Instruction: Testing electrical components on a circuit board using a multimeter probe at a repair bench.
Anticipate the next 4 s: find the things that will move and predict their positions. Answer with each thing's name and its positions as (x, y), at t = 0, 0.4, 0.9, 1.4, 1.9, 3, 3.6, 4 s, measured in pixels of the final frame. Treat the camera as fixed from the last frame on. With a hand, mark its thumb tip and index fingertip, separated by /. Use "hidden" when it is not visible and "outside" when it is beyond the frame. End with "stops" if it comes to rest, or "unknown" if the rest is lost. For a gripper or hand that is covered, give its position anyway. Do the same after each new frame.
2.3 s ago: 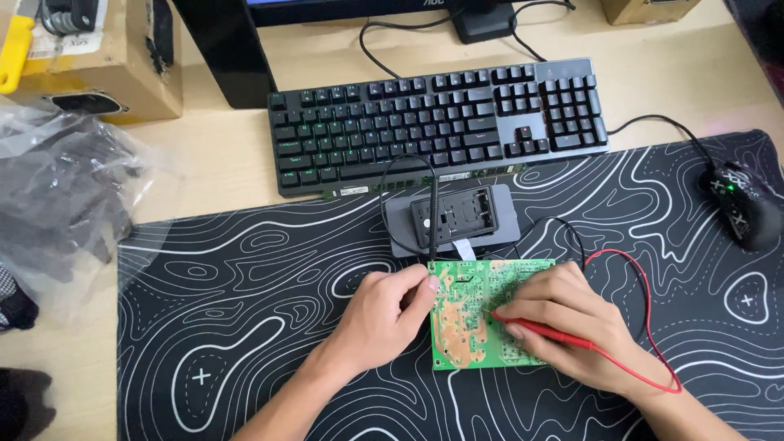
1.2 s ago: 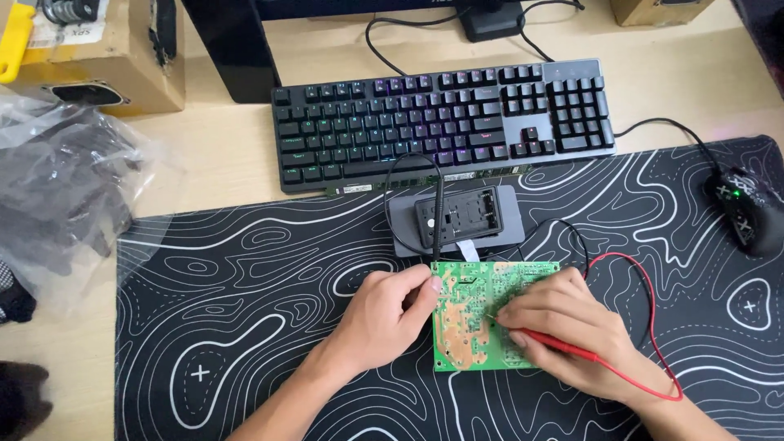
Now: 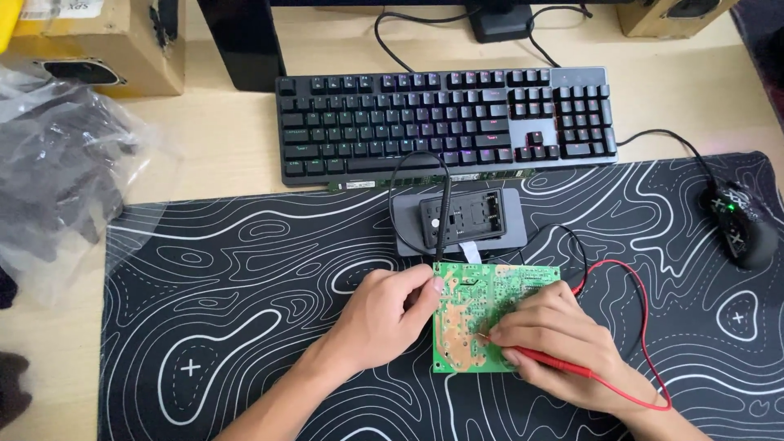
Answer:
red multimeter probe: (545, 359) (547, 358) (550, 350) (549, 350) (555, 340) (552, 346) stops
right hand: (506, 353)/(494, 338) (507, 353)/(493, 338) (511, 343)/(501, 335) (511, 343)/(501, 332) (520, 337)/(509, 326) (516, 339)/(505, 330) (515, 336)/(505, 325) (510, 339)/(500, 325)

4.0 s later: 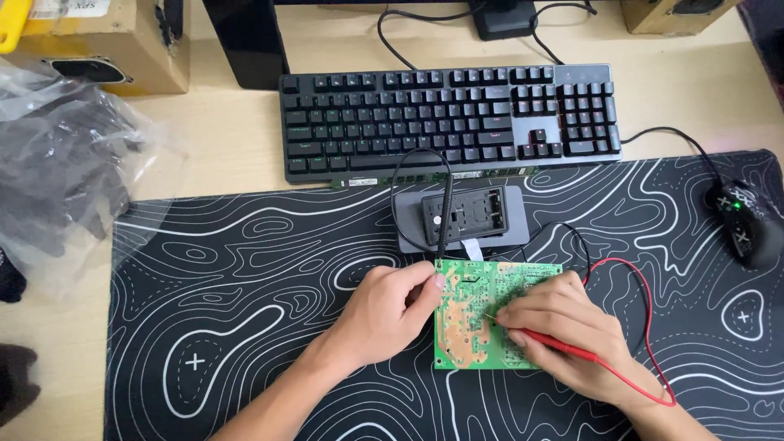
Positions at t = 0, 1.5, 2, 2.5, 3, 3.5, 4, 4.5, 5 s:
red multimeter probe: (549, 341) (552, 330) (547, 336) (542, 351) (543, 346) (546, 341) (551, 333) (560, 323) (564, 313)
right hand: (511, 336)/(502, 322) (515, 322)/(505, 307) (512, 334)/(503, 311) (509, 345)/(494, 326) (510, 343)/(494, 326) (512, 341)/(501, 322) (518, 331)/(510, 314) (524, 321)/(516, 305) (530, 309)/(521, 297)

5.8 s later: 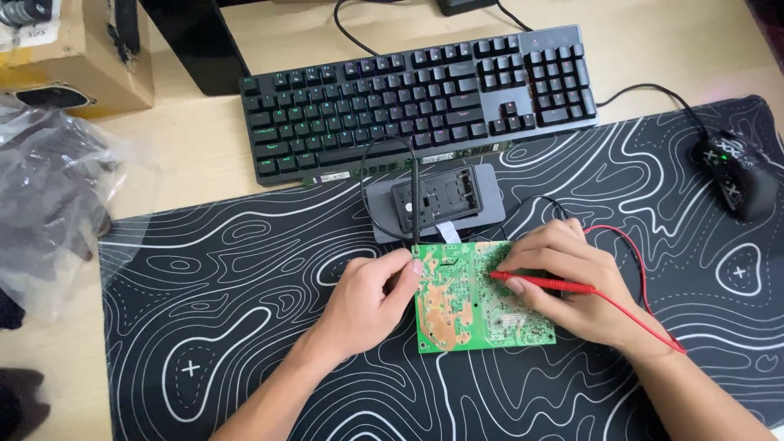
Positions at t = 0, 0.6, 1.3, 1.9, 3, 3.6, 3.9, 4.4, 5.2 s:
red multimeter probe: (541, 282) (561, 265) (556, 269) (529, 293) (511, 348) (511, 335) (508, 329) (523, 314) (551, 284)
right hand: (508, 283)/(502, 272) (523, 263)/(518, 255) (519, 264)/(518, 253) (497, 288)/(491, 272) (480, 350)/(466, 329) (487, 343)/(478, 331) (488, 335)/(477, 319) (503, 314)/(492, 305) (530, 277)/(524, 279)

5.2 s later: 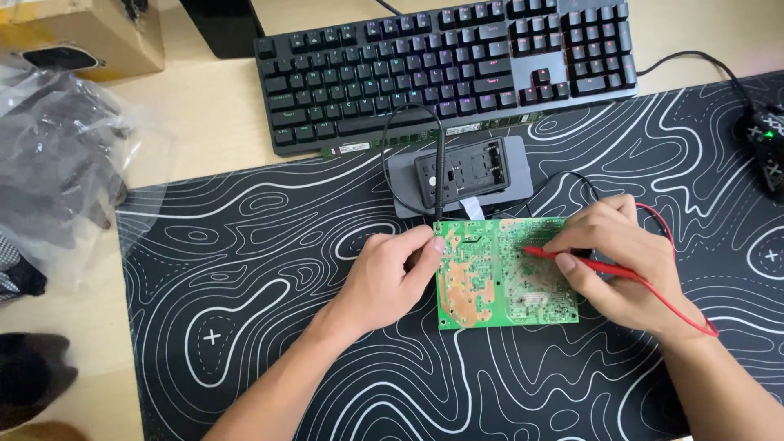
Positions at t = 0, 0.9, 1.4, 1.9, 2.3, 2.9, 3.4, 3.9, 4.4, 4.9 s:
red multimeter probe: (581, 262) (595, 251) (592, 261) (582, 264) (582, 270) (575, 286) (564, 297) (557, 294) (569, 283) (581, 263)
right hand: (559, 254)/(551, 256) (572, 245)/(564, 246) (569, 252)/(560, 253) (553, 260)/(546, 248) (553, 264)/(547, 258) (548, 279)/(541, 275) (538, 295)/(528, 290) (529, 295)/(518, 287) (541, 281)/(534, 279) (554, 258)/(547, 262)

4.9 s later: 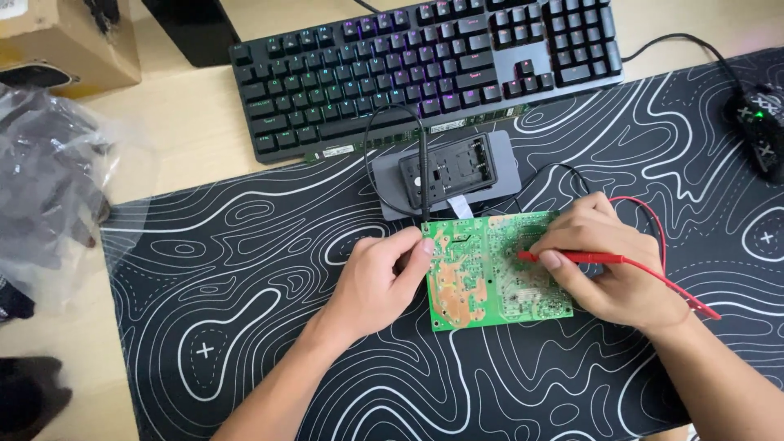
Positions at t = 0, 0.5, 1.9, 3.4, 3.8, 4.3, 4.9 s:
red multimeter probe: (570, 257) (581, 246) (572, 261) (531, 310) (526, 312) (527, 298) (525, 295)
right hand: (543, 254)/(536, 258) (555, 239)/(549, 247) (547, 257)/(538, 258) (506, 311)/(495, 300) (503, 314)/(489, 302) (502, 300)/(490, 285) (507, 298)/(490, 281)

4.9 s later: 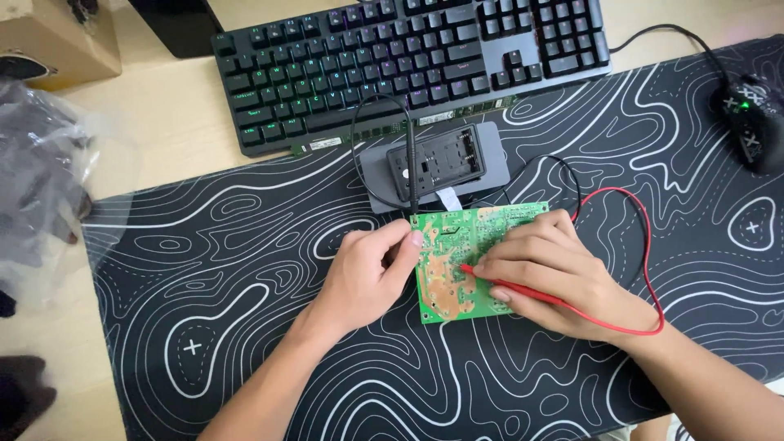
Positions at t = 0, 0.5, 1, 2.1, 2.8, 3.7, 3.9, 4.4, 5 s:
red multimeter probe: (513, 287) (513, 284) (516, 285) (518, 294) (513, 301) (521, 279) (526, 272) (535, 259) (549, 245)
right hand: (495, 290)/(479, 273) (497, 289)/(480, 270) (499, 290)/(482, 271) (497, 299)/(483, 283) (494, 307)/(476, 291) (502, 282)/(486, 267) (505, 273)/(493, 259) (512, 262)/(503, 248) (528, 240)/(517, 236)

